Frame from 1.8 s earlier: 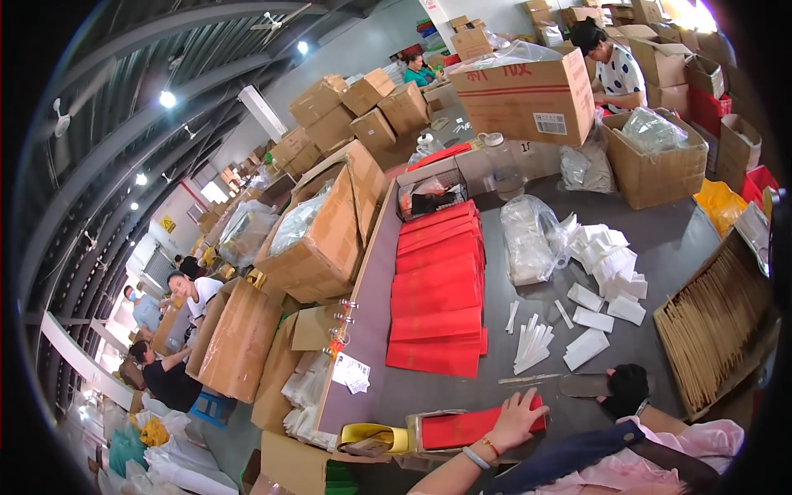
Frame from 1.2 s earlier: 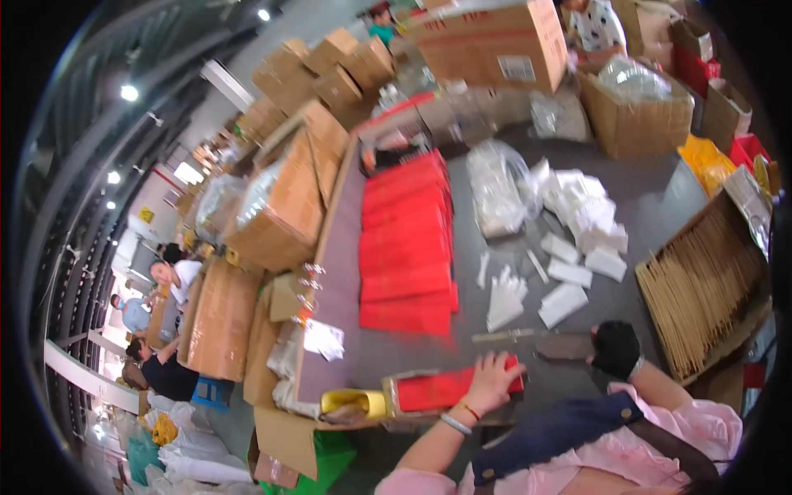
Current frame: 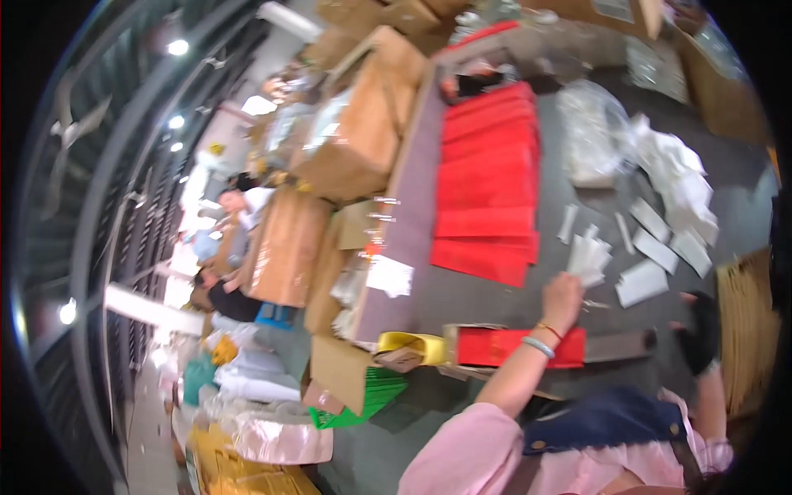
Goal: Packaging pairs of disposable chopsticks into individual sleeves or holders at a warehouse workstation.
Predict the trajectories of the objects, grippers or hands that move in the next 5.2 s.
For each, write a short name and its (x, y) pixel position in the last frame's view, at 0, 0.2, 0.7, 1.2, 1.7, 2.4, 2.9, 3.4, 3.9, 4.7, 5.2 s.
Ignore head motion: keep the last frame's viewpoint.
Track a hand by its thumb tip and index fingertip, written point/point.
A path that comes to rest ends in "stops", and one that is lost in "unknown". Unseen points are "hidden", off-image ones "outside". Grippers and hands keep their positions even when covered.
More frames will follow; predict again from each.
metal scoop: (616, 346) (616, 346) (616, 346) (616, 346) (616, 346) (616, 346) (638, 329) (637, 343) (602, 350) (626, 349) (626, 349)
red paper sleeve: (510, 348) (510, 348) (510, 348) (510, 348) (510, 348) (533, 343) (523, 311) (491, 262) stops
red paper sleeve: hidden hidden hidden hidden hidden hidden (570, 352) (520, 339) stops
pair of wooden chopsticks: hidden hidden hidden (763, 283) (657, 307) (625, 345) hidden hidden hidden hidden hidden
white napkin with wrapped toothpick: hidden hidden hidden (641, 281) (629, 326) (615, 343) hidden hidden hidden hidden hidden
white napkin with wrapped toothpick: hidden hidden hidden hidden hidden hidden hidden hidden hidden (643, 283) (632, 333)
left hand: (585, 290)/(581, 286) (597, 290)/(593, 289) (603, 292)/(598, 292) (621, 295)/(615, 288) (617, 334)/(612, 325) (594, 365)/(602, 326) (575, 331)/(585, 323) (584, 349)/(562, 314) (585, 320)/(577, 299) (625, 294)/(624, 284) (615, 337)/(615, 323)
right hand: (681, 330)/(692, 304) (678, 278)/(691, 250) (579, 117)/(595, 88) (749, 335)/(746, 334) (686, 337)/(685, 330) (642, 345)/(644, 338) (645, 357)/(658, 324) (643, 365)/(656, 327) (616, 362)/(627, 325) unknown

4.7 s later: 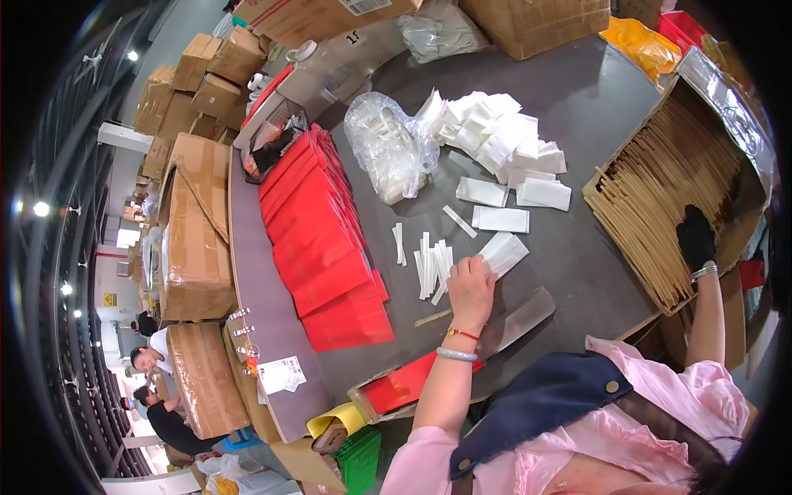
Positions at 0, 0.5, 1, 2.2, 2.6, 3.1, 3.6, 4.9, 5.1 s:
metal scoop: (522, 318) (522, 318) (522, 318) (522, 319) (511, 327) (511, 327) (511, 327) (520, 299) (519, 314)
red paper sleeve: (408, 381) (408, 381) (422, 375) (349, 326) (349, 326) (349, 326) (349, 326) hidden hidden
red paper sleeve: hidden hidden hidden (412, 380) (347, 326) stops
red paper sleeve: hidden hidden hidden hidden hidden hidden hidden (448, 361) (411, 379)
pair of wooden chopsticks: hidden (664, 197) (505, 327) hidden hidden hidden hidden hidden hidden
white napkin with wrapped toothpick: (502, 254) (516, 308) (499, 331) hidden hidden hidden hidden hidden hidden
white napkin with wrapped toothpick: hidden hidden hidden hidden hidden (495, 252) (518, 321) hidden hidden
left hand: (490, 275)/(483, 268) (501, 322)/(494, 310) (498, 356)/(479, 324) (477, 347)/(438, 332) (455, 309)/(437, 298) (481, 269)/(472, 264) (499, 328)/(489, 320) (443, 342)/(423, 323) (478, 348)/(439, 332)
right hand: (685, 224)/(686, 212) (671, 228)/(669, 215) (529, 325)/(524, 316) (547, 330)/(537, 294) (530, 318)/(520, 284) (688, 219)/(690, 205) (661, 233)/(661, 216) (550, 314)/(548, 276) (551, 325)/(543, 288)

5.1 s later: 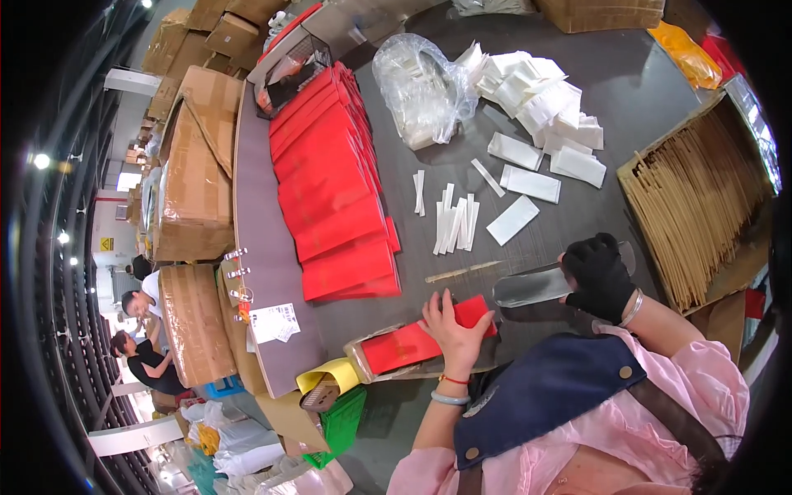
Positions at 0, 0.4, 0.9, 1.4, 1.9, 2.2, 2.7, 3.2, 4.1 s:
metal scoop: (547, 285) (542, 291) (543, 292) (543, 292) (543, 292) (543, 292) (543, 292) (532, 289) (526, 297)
red paper sleeve: (415, 340) (415, 341) (412, 342) (412, 342) (412, 342) (412, 342) (427, 338) (432, 333) (359, 303)
pair of wooden chopsticks: hidden hidden hidden hidden (715, 172) (566, 252) (526, 295) hidden hidden
white napkin with wrapped toothpick: (512, 219) (512, 219) (512, 219) (512, 219) (513, 222) (536, 283) (520, 299) hidden hidden
left hand: (488, 315)/(448, 293) (490, 313)/(449, 291) (474, 248)/(457, 239) (488, 236)/(480, 236) (506, 239)/(494, 227) (522, 293)/(515, 273) (510, 326)/(493, 290) (505, 314)/(515, 290) (491, 314)/(452, 290)
right hand: (567, 303)/(566, 263) (565, 308)/(561, 268) (574, 267)/(574, 229) (703, 230)/(708, 223) (717, 225)/(720, 216) (617, 255)/(610, 244) (555, 286)/(549, 278) (541, 305)/(535, 266) (539, 319)/(530, 280)

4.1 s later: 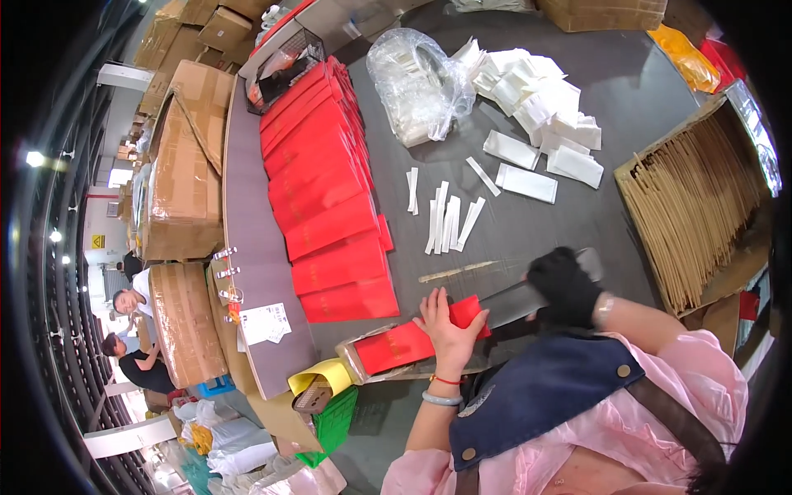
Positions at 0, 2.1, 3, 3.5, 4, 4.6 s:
metal scoop: (520, 301) (554, 272) stops
pair of wooden chopsticks: hidden hidden (524, 297) (532, 283) (539, 279) (551, 234)
white napkin with wrapped toothpick: hidden (500, 225) (517, 298) stops
left hand: (483, 315)/(444, 292) (488, 231)/(483, 227) (495, 333)/(480, 299) (500, 326)/(488, 290) (498, 327)/(487, 293) (494, 319)/(486, 296)
right hand: (532, 321)/(522, 282) (595, 330)/(599, 330) (561, 287)/(554, 279) (575, 266)/(575, 264) (587, 265)/(585, 257) (600, 251)/(596, 245)

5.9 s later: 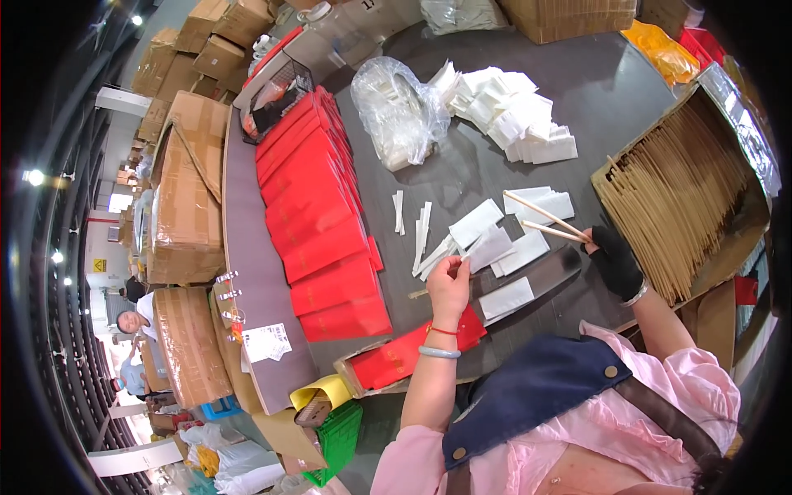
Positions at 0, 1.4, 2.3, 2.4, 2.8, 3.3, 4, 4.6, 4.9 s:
metal scoop: (544, 275) (544, 275) (544, 275) (544, 275) (544, 275) (544, 275) (529, 285) (506, 313) (523, 300)
red paper sleeve: (403, 354) (407, 354) (410, 352) (410, 351) (415, 349) (421, 348) (347, 323) stops
red paper sleeve: hidden hidden hidden hidden hidden hidden (451, 336) (405, 351) (403, 354)
pair of wooden chopsticks: (548, 220) (524, 289) (530, 262) (528, 281) (527, 286) (517, 293) hidden hidden hidden
white folded napkin: (488, 249) (462, 201) stops
left hand: (464, 263)/(462, 262) (483, 334)/(464, 303) stops
right hand: (589, 246)/(584, 238) (568, 271)/(561, 262) (573, 271)/(563, 247) (566, 280)/(555, 251) (569, 273)/(556, 264) (531, 294)/(531, 282) (543, 305)/(542, 266) (498, 337)/(485, 303) (588, 248)/(590, 217)

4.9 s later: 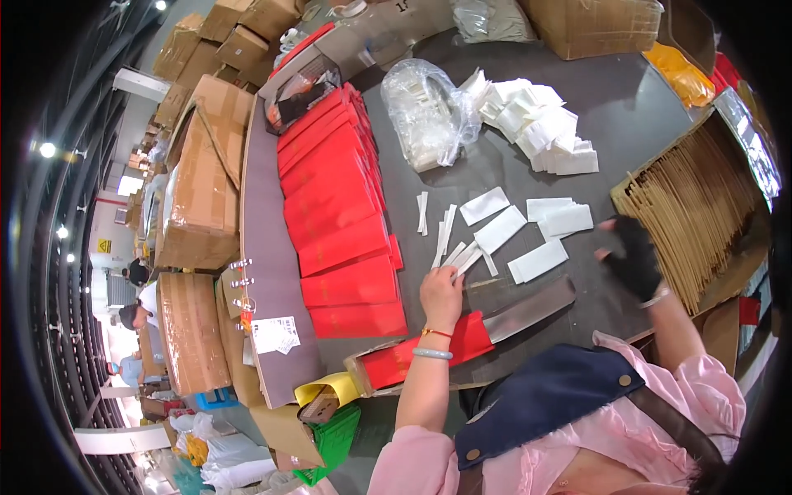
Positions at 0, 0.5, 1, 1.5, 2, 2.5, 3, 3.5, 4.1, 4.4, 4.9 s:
metal scoop: (530, 309) (530, 309) (530, 309) (530, 309) (558, 277) (542, 289) (543, 303) stops
red paper sleeve: (408, 355) (408, 355) (408, 355) (417, 355) (430, 350) (356, 305) stops
red paper sleeve: hidden hidden hidden hidden hidden (467, 337) (417, 352) stops
white napkin with wrapped toothpick: (537, 261) (544, 256) (539, 261) (519, 312) hidden hidden hidden hidden hidden hidden hidden
white napkin with wrapped toothpick: hidden hidden hidden (530, 258) (530, 258) (530, 258) (530, 258) (530, 258) (536, 255) (528, 268) (522, 308)
left hand: (463, 280)/(452, 269) (525, 275)/(515, 263) (523, 285)/(514, 277) (498, 344)/(486, 311) (506, 327)/(504, 294) (462, 320)/(438, 295) (493, 326)/(452, 303) (468, 290)/(449, 273) (516, 270)/(508, 262) (514, 282)/(505, 271) (493, 343)/(481, 311)
right hand: (606, 259)/(611, 228) (694, 235)/(696, 227) (710, 228)/(714, 216) (563, 303)/(555, 293) (521, 325)/(517, 298) (560, 307)/(561, 269) (559, 324)/(554, 285) (548, 305)/(546, 268) (695, 237)/(699, 230) (692, 243)/(696, 229) (576, 294)/(568, 287)

